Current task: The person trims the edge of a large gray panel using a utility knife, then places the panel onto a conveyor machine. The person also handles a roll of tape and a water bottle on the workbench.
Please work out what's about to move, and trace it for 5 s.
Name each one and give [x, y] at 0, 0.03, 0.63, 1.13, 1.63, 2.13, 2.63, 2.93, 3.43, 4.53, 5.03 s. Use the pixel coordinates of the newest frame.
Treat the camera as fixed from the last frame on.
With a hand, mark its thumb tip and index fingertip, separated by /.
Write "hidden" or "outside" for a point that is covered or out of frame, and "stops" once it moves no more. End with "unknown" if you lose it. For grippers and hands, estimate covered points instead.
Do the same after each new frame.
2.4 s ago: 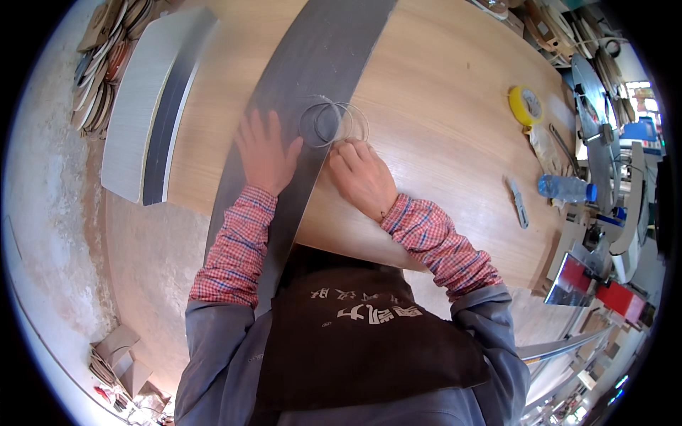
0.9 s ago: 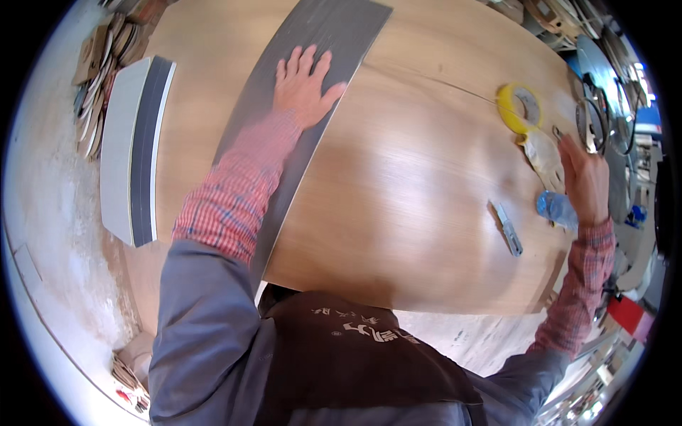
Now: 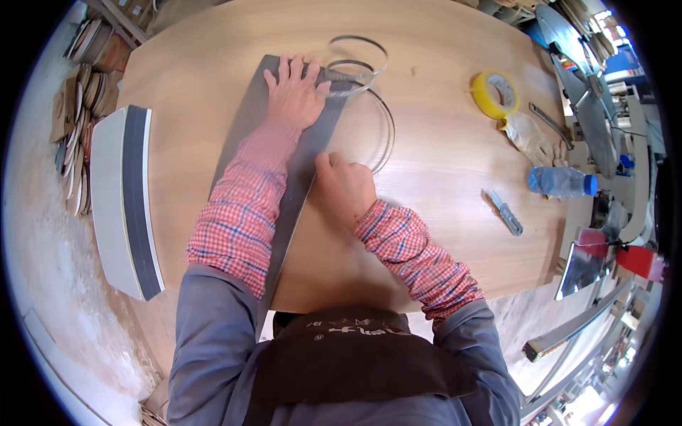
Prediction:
long dark gray panel: [290, 197] [292, 195] [273, 193] [270, 214] [277, 209] [288, 196] [277, 197] [279, 195] [280, 181] [251, 226] [239, 245]
thin curled edge banding strip: [362, 85] [365, 82] [496, 134] [364, 145] [346, 109] [361, 117] [344, 94] hidden hidden hidden hidden
left hand: [325, 85]/[314, 59] [327, 83]/[316, 58] [313, 74]/[300, 50] [315, 73]/[303, 51] [321, 75]/[306, 53] [325, 75]/[311, 51] [311, 78]/[307, 54] [314, 76]/[305, 53] [321, 73]/[306, 54] [215, 165]/[203, 141] [200, 302]/[203, 310]
right hand: [328, 176]/[330, 168] [329, 176]/[330, 168] [523, 189]/[526, 186] [398, 193]/[402, 187] [367, 150]/[367, 143] [386, 153]/[401, 130] [308, 106]/[320, 91] [283, 105]/[277, 83] unknown

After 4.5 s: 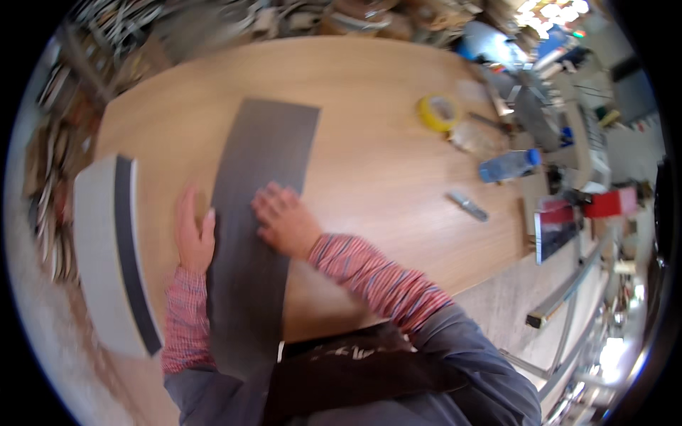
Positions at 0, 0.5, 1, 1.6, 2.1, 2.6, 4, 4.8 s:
long dark gray panel: [250, 266] [237, 290] [264, 291] [317, 361] [406, 387] [495, 388] [545, 239] [556, 230]
left hand: [209, 211]/[195, 189] [204, 358]/[208, 366] [229, 314]/[222, 308] [302, 409]/[303, 402] [373, 393]/[375, 382] [458, 395]/[463, 387] [502, 279]/[498, 270] [532, 281]/[539, 269]
right hand: [261, 231]/[256, 201] [262, 221]/[258, 197] [330, 401]/[323, 393] [347, 369]/[335, 368] [461, 392]/[444, 395] [520, 382]/[518, 374] [558, 261]/[566, 240] [561, 246]/[569, 223]

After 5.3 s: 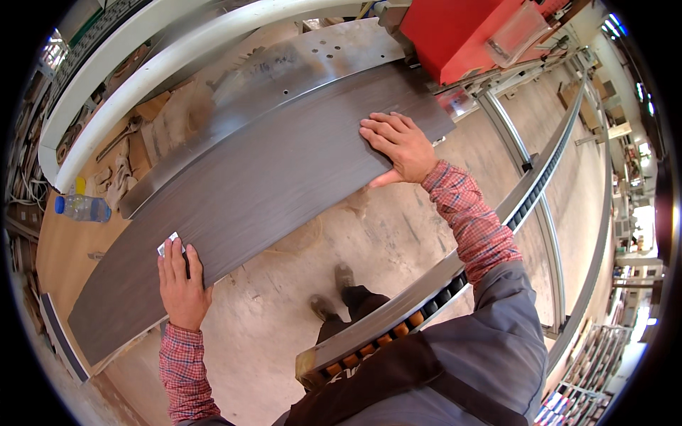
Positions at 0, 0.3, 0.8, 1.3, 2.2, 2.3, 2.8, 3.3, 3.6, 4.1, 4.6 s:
long dark gray panel: [250, 186] [269, 176] [313, 148] [356, 129] [345, 143] [363, 132] [404, 107] [469, 95] [490, 96] [516, 89] [535, 87]
left hand: [202, 281]/[191, 245] [206, 274]/[201, 239] [232, 251]/[236, 212] [329, 180]/[332, 152] [450, 197]/[452, 181] [393, 241]/[393, 226] [269, 244]/[253, 207] [357, 185]/[348, 150] [399, 156]/[395, 125] [451, 120]/[449, 98] [483, 103]/[483, 85]
right hand: [371, 185]/[365, 131] [384, 178]/[380, 126] [414, 155]/[412, 110] [461, 125]/[461, 90] [347, 195]/[313, 166] [367, 181]/[334, 151] [435, 137]/[414, 107] [463, 127]/[461, 98] [488, 174]/[489, 148] [497, 211]/[496, 199] [495, 208]/[496, 200]

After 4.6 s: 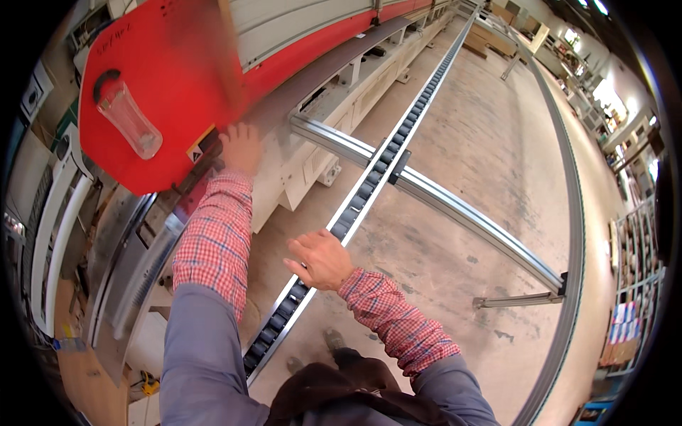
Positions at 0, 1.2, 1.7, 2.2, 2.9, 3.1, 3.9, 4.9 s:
left hand: [263, 144]/[252, 127] [102, 315]/[95, 313] stops
right hand: [289, 261]/[296, 248] [273, 319]/[285, 302] [280, 325]/[299, 310] [277, 342]/[291, 329] stops

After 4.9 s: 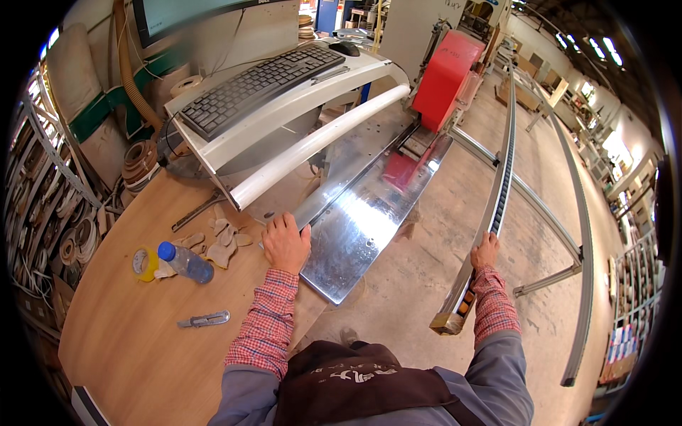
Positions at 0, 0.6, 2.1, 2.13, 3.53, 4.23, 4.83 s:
left hand: [308, 227]/[291, 221] [308, 227]/[290, 222] [303, 227]/[287, 220] [303, 227]/[287, 220] [312, 225]/[295, 218] [309, 227]/[292, 220] [168, 251]/[146, 239]

